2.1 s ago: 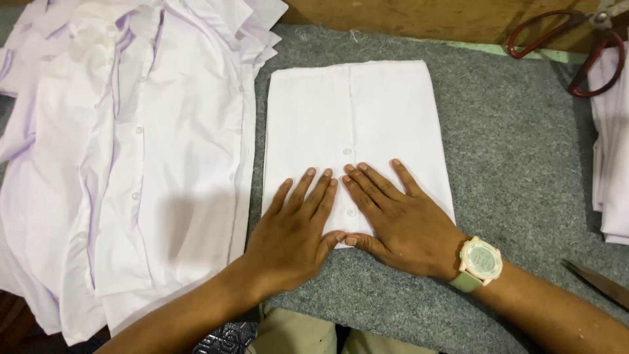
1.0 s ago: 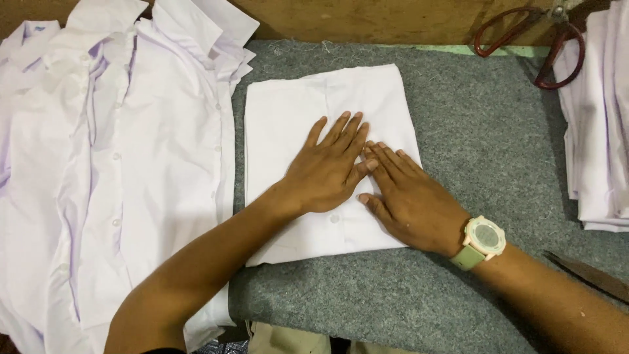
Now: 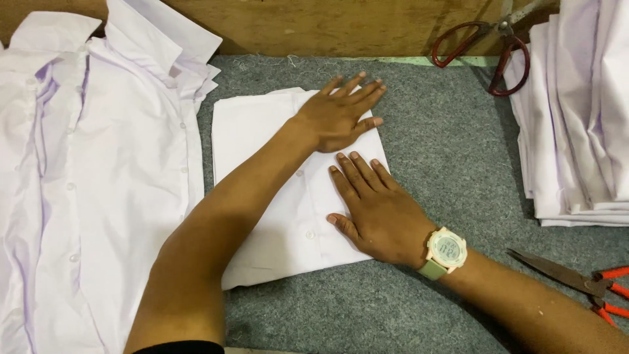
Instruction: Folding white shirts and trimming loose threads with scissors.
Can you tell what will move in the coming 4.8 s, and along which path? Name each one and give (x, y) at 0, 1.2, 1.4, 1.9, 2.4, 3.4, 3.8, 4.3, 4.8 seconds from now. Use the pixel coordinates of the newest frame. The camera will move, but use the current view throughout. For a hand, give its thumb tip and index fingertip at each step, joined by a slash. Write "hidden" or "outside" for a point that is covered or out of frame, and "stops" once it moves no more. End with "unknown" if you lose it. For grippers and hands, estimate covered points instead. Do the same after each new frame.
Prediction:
left hand: (381, 120)/(384, 87) (381, 101)/(383, 75) (376, 127)/(381, 122) (385, 134)/(372, 134) (388, 111)/(366, 107) (376, 71)/(338, 87) (366, 69)/(331, 85) (365, 73)/(328, 88) (357, 57)/(330, 62)
right hand: (330, 218)/(332, 169) (336, 216)/(337, 174) (390, 150)/(390, 145) (387, 185)/(404, 213) (395, 229)/(429, 263) (400, 227)/(420, 259) (396, 230)/(416, 259) (400, 231)/(411, 250) (402, 235)/(415, 230)

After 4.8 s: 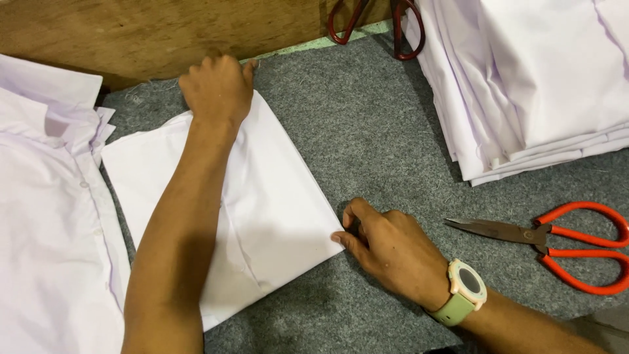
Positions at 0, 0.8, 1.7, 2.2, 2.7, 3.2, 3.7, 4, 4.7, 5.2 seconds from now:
folded white shirt with pocket badge: (226, 206) (227, 217) (223, 218) (195, 231) (199, 224) (205, 221) (206, 222) (205, 220) (200, 222) (180, 229)
left hand: (254, 60)/(228, 72) (295, 94)/(281, 53) (243, 161)/(232, 130) (101, 276)/(110, 266) (143, 346)/(135, 313) (158, 346)/(139, 334) (165, 350)/(155, 333) (170, 351)/(158, 335) outside/(159, 336) outside/(162, 353)
right hand: (337, 239)/(349, 231) (336, 242)/(348, 235) (341, 246)/(347, 235) (155, 210)/(160, 198) (115, 296)/(142, 266) (96, 262)/(140, 222) (73, 222)/(125, 185) (63, 199)/(116, 168) (102, 300)/(81, 275) (110, 203)/(81, 176)

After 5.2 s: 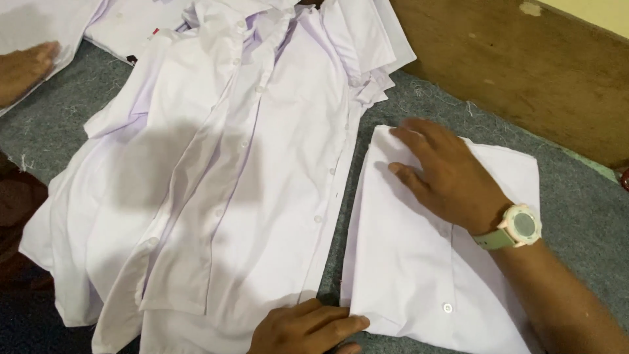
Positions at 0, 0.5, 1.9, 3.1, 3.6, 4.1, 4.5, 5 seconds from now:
folded white shirt with pocket badge: (449, 241) (445, 243) (459, 247) (468, 255) (467, 258) (462, 259) (467, 263) (467, 263)
left hand: (360, 341)/(364, 323) (360, 335)/(352, 288) (375, 329)/(346, 268) (397, 348)/(393, 330) (382, 318)/(336, 338) (365, 338)/(343, 348) outside/(410, 312) outside/(407, 315)
right hand: (394, 169)/(393, 133) (407, 156)/(409, 131) (545, 343)/(540, 348) (559, 351)/(530, 311) (545, 346)/(533, 336) outside/(563, 334) outside/(552, 345) outside/(447, 345)

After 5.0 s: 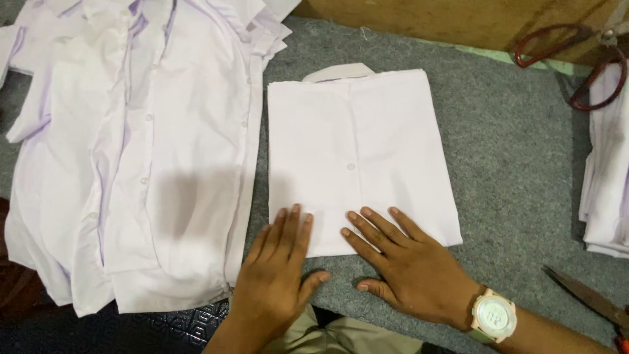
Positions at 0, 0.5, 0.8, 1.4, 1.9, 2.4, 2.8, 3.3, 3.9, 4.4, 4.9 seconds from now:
left hand: (327, 274)/(308, 218) (344, 241)/(333, 198) (311, 246)/(293, 201) (342, 241)/(335, 193) (380, 174)/(394, 135) (353, 102)/(368, 80) (333, 89)/(324, 80) (340, 98)/(337, 89) (346, 91)/(348, 78) (347, 91)/(343, 88) (371, 131)/(376, 97)

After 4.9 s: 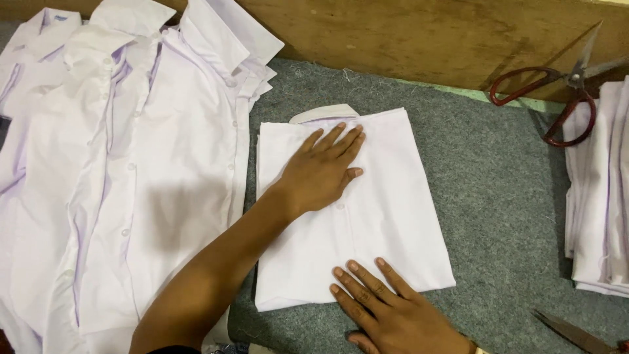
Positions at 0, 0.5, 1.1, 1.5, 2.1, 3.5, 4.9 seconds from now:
folded white shirt with pocket badge: (348, 206) (348, 206) (348, 206) (348, 206) (348, 206) (412, 242) (356, 233)
left hand: (359, 170)/(361, 136) (379, 203)/(393, 167) (398, 239)/(415, 199) (384, 199)/(396, 165) (274, 287)/(252, 226) (285, 248)/(265, 200) (290, 140)/(286, 130)
right hand: (345, 336)/(330, 288) (345, 339)/(329, 287) (346, 339)/(329, 289) (372, 291)/(366, 235) (367, 310)/(362, 245) (616, 288)/outside (435, 153)/(437, 148)

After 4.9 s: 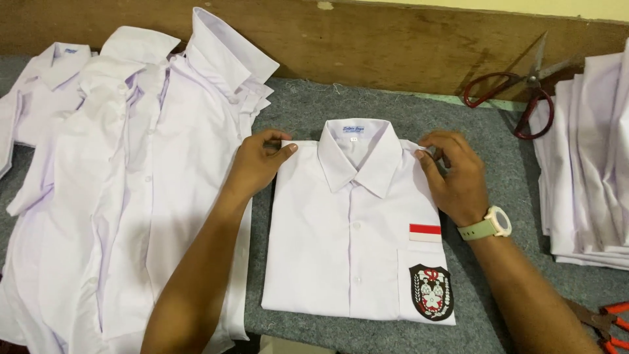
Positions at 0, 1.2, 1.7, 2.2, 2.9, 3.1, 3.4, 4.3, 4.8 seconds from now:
left hand: (293, 145)/(288, 138) (292, 145)/(293, 142) (294, 150)/(279, 129) (290, 153)/(278, 137) (282, 151)/(269, 130) (280, 148)/(272, 127) (305, 152)/(309, 135) (341, 272)/(329, 225) (319, 216)/(305, 178)
right hand: (421, 148)/(422, 144) (424, 145)/(430, 152) (420, 154)/(430, 143) (420, 156)/(437, 141) (428, 153)/(444, 137) (428, 154)/(446, 134) (393, 166)/(389, 149) (335, 247)/(325, 210) (339, 319)/(328, 265)

